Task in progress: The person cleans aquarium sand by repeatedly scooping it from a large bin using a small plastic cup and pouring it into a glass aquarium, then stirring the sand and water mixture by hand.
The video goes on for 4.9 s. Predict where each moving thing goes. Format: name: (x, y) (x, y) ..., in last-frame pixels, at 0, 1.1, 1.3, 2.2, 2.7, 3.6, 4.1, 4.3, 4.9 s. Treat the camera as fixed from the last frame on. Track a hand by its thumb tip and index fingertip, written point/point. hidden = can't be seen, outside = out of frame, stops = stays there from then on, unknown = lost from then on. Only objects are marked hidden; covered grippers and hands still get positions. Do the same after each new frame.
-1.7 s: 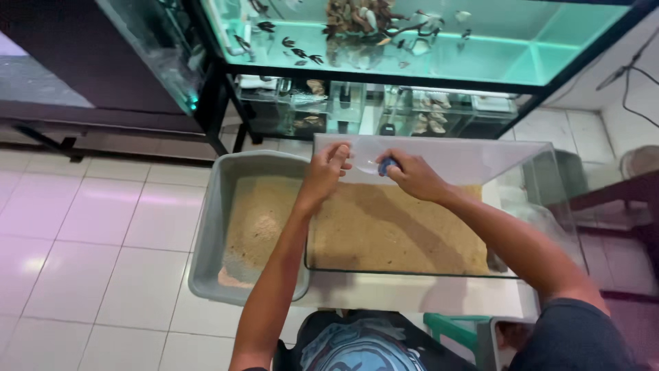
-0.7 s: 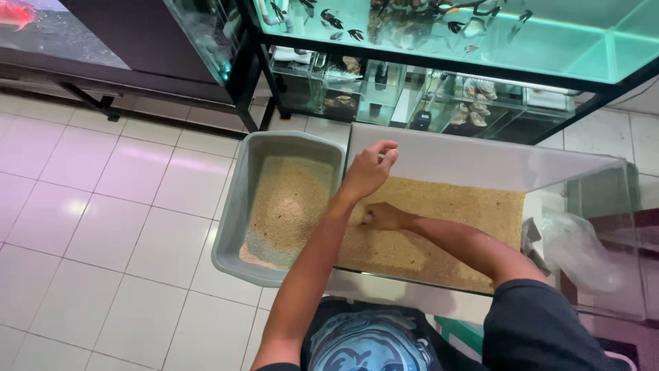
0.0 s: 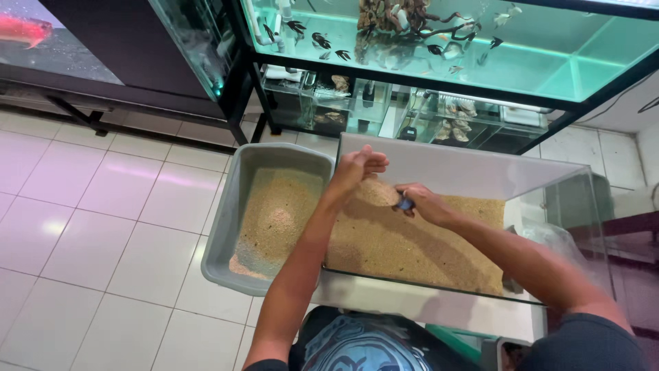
clear plastic scoop with blue handle: (384, 196) (266, 189) (264, 191) (382, 160) (387, 192) (359, 227) (385, 190) (390, 170) (287, 166)
left hand: (368, 146)/(385, 157) (242, 189)/(239, 181) (233, 195)/(232, 189) (351, 145)/(354, 133) (383, 162)/(387, 151) (377, 153)/(381, 147) (363, 140)/(383, 150) (351, 140)/(375, 145) (249, 155)/(266, 147)
right hand: (403, 197)/(392, 206) (279, 193)/(275, 179) (286, 194)/(269, 181) (396, 174)/(391, 154) (395, 201)/(394, 190) (362, 217)/(360, 230) (402, 186)/(388, 193) (410, 166)/(392, 174) (305, 153)/(303, 172)

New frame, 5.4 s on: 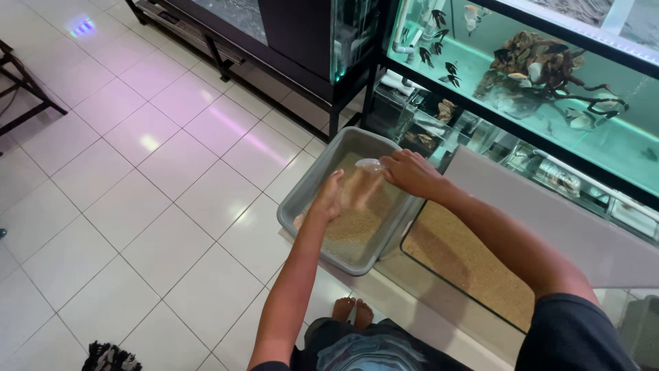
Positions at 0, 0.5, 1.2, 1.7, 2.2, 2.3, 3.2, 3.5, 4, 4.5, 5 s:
clear plastic scoop with blue handle: (372, 166) (386, 165) (493, 195) (461, 224) (452, 229) (450, 230) (435, 241) (458, 231) (480, 195) (414, 156) (373, 163)
left hand: (343, 168)/(338, 170) (346, 172)/(340, 175) (487, 173)/(488, 171) (492, 177)/(494, 171) (491, 170)/(493, 164) (492, 169)/(494, 163) (493, 169)/(498, 167) (488, 169)/(498, 173) (468, 156)/(491, 165) (385, 130)/(405, 130) (354, 149)/(367, 160)
right hand: (381, 173)/(382, 163) (400, 177)/(396, 161) (507, 199)/(500, 198) (465, 238)/(473, 223) (421, 217)/(422, 209) (419, 218)/(419, 209) (444, 231)/(432, 240) (478, 224)/(467, 237) (501, 192)/(488, 201) (436, 147)/(427, 168) (387, 168)/(389, 163)

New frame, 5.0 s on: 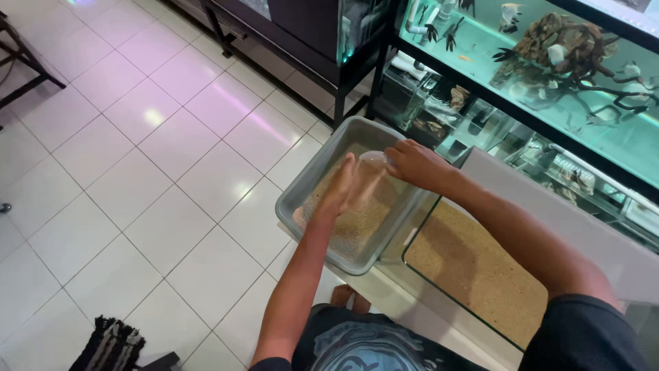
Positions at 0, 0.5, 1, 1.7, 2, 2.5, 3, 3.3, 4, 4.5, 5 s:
clear plastic scoop with blue handle: (376, 161) (392, 158) (487, 182) (483, 231) (458, 219) (430, 245) (461, 235) (506, 212) (449, 154) (390, 153) (388, 152)
left hand: (356, 149)/(370, 159) (360, 155)/(348, 153) (478, 151)/(486, 153) (519, 189)/(514, 181) (517, 188)/(513, 180) (517, 187)/(514, 180) (515, 175)/(516, 181) (511, 163)/(522, 177) (422, 123)/(445, 120) (355, 135)/(358, 131) (361, 148)/(352, 145)
right hand: (391, 167)/(392, 161) (407, 165)/(402, 149) (514, 180)/(491, 184) (490, 243)/(494, 236) (456, 227)/(461, 223) (439, 237)/(433, 247) (483, 232)/(471, 243) (533, 217)/(513, 221) (477, 153)/(458, 165) (404, 144)/(412, 160) (398, 162)/(403, 149)

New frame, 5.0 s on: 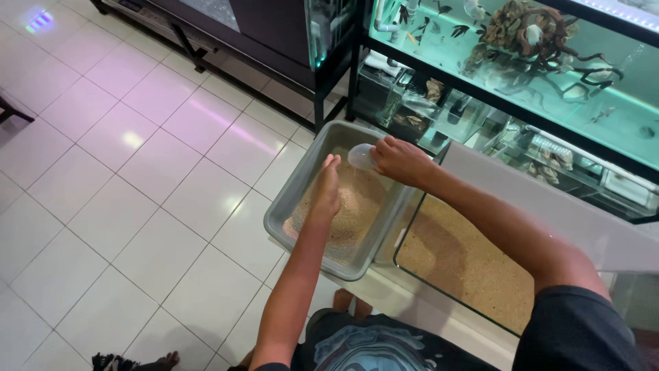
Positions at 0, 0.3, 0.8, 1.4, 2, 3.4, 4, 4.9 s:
clear plastic scoop with blue handle: (364, 157) (393, 147) (477, 183) (459, 220) (412, 240) (423, 150) (362, 163) (393, 151)
left hand: (338, 156)/(329, 153) (360, 141)/(366, 133) (465, 158)/(472, 148) (485, 183)/(486, 171) (481, 176)/(484, 166) (391, 125)/(406, 122) (337, 153)/(335, 148) (367, 132)/(375, 126)
right hand: (375, 166)/(379, 152) (404, 157)/(399, 140) (501, 193)/(487, 183) (465, 236)/(469, 223) (421, 234)/(415, 242) (444, 150)/(430, 159) (372, 163)/(381, 165) (416, 151)/(402, 142)

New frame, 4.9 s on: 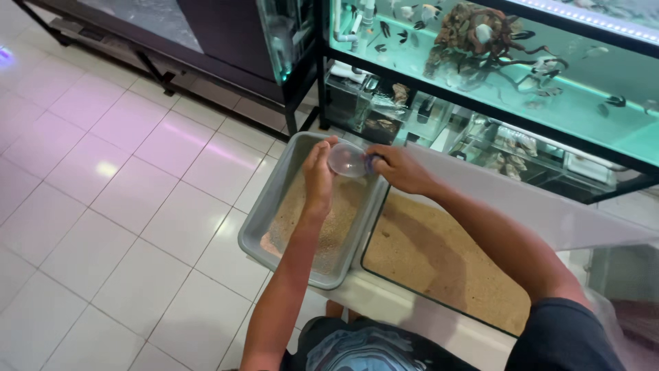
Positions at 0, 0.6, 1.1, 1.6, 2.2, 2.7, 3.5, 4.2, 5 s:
clear plastic scoop with blue handle: (353, 161) (457, 193) (454, 227) (402, 257) (452, 222) (447, 186) (330, 172) (323, 188) (344, 170)
left hand: (324, 145)/(333, 139) (455, 168)/(455, 158) (451, 178)/(453, 171) (448, 172)/(452, 168) (444, 161)/(452, 171) (431, 151)/(451, 158) (293, 156)/(307, 151) (294, 188)/(293, 183) (340, 219)/(335, 197)
right hand: (373, 158)/(361, 151) (481, 193)/(462, 193) (460, 243)/(463, 233) (407, 259)/(408, 262) (475, 222)/(453, 215) (471, 190)/(448, 182) (341, 161)/(344, 173) (334, 193)/(333, 179) (352, 172)/(352, 163)

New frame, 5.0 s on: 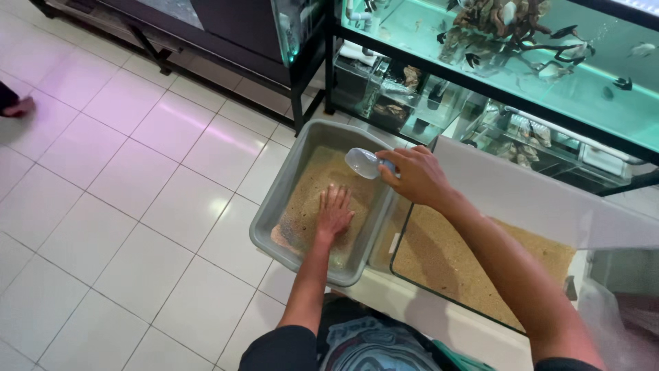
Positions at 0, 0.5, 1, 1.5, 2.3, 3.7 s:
clear plastic scoop with blue handle: (369, 165) (370, 161) (373, 161) (372, 166) (396, 160) (434, 262)
left hand: (354, 211)/(349, 189) (357, 188)/(351, 165) (357, 182)/(350, 159) (356, 190)/(356, 189) (374, 160)/(381, 153) (468, 178)/(472, 179)
right hand: (379, 167)/(377, 157) (380, 161)/(379, 153) (383, 162)/(381, 154) (380, 168)/(377, 157) (417, 158)/(404, 142) (435, 269)/(437, 262)

